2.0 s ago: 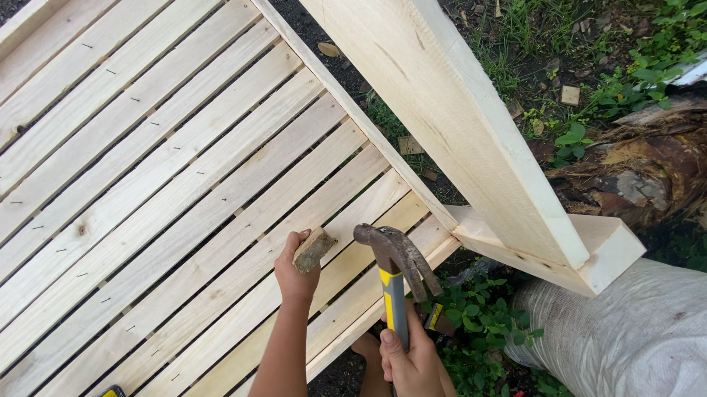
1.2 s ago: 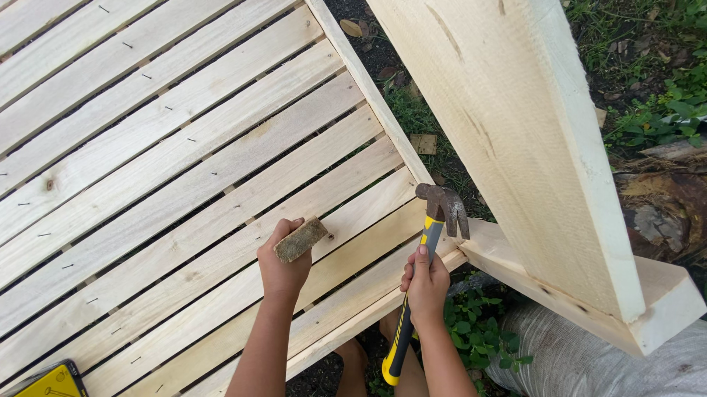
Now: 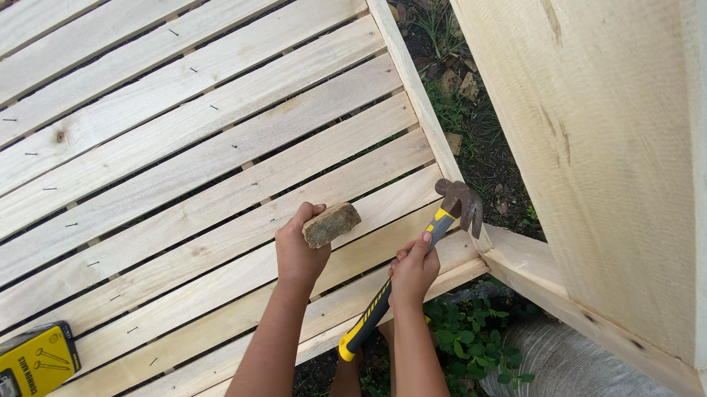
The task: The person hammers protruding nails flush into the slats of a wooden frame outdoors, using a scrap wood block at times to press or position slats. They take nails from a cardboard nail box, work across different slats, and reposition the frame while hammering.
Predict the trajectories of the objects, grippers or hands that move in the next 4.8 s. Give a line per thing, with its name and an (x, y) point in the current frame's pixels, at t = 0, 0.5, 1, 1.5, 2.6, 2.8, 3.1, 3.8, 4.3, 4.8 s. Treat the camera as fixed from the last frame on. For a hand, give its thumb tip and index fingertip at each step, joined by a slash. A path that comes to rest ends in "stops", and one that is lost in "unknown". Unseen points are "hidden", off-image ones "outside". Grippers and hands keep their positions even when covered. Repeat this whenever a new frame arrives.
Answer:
claw hammer with yellow and gray handle: (426, 240) (425, 258) (407, 260) (412, 251) (415, 268) (417, 266) (411, 260) (428, 274) (411, 252) (404, 265)
scrap wood block: (330, 225) (331, 226) (311, 236) (320, 252) (305, 257) (308, 256) (309, 256) (310, 257) (314, 254) (314, 254)
left hand: (326, 227)/(322, 213) (327, 229)/(322, 215) (322, 231)/(316, 223) (326, 256)/(321, 236) (321, 255)/(335, 231) (326, 253)/(338, 228) (325, 256)/(340, 229) stops
right hand: (428, 234)/(409, 252) (438, 253)/(409, 262) (415, 257)/(388, 267) (421, 246)/(396, 259) (420, 261)/(391, 268) (429, 262)/(398, 268) (420, 258)/(392, 266) (433, 267)/(403, 273) (422, 253)/(393, 263) (410, 262)/(381, 270)

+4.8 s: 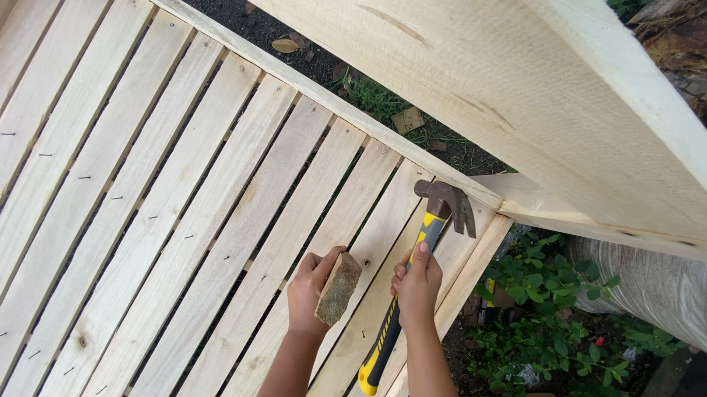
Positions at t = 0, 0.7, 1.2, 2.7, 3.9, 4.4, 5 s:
claw hammer with yellow and gray handle: (422, 246) (438, 236) (425, 231) (466, 322) (395, 367) (393, 364) (482, 339)
scrap wood block: (338, 287) (344, 285) (349, 285) (355, 328) (379, 276) (380, 277) (385, 284)
left hand: (349, 280)/(346, 246) (349, 279)/(343, 245) (349, 285)/(346, 248) (379, 292)/(364, 267) (373, 276)/(369, 244) (378, 279)/(370, 245) (382, 280)/(376, 246)
right hand: (425, 240)/(406, 262) (431, 229)/(419, 253) (420, 218)/(415, 247) (470, 328)/(453, 353) (418, 372)/(414, 353) (412, 388)/(414, 373) (479, 364)/(462, 359)

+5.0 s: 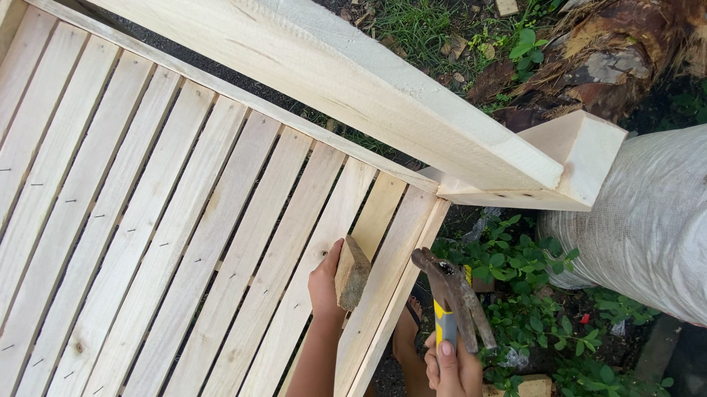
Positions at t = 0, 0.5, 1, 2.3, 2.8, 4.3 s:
claw hammer with yellow and gray handle: (446, 314) (454, 320) (452, 312) (422, 251) (410, 242) (419, 242)
scrap wood block: (352, 271) (363, 276) (368, 275) (373, 277) (365, 283) (366, 284)
left hand: (350, 268)/(342, 238) (350, 269)/(346, 239) (358, 273)/(350, 240) (366, 271)/(349, 236) (380, 312)/(371, 248) (372, 304)/(371, 252)
right hand: (443, 337)/(431, 336) (448, 335)/(434, 332) (449, 334)/(436, 345) (425, 256)/(408, 276) (412, 243)/(393, 260) (419, 244)/(403, 261)

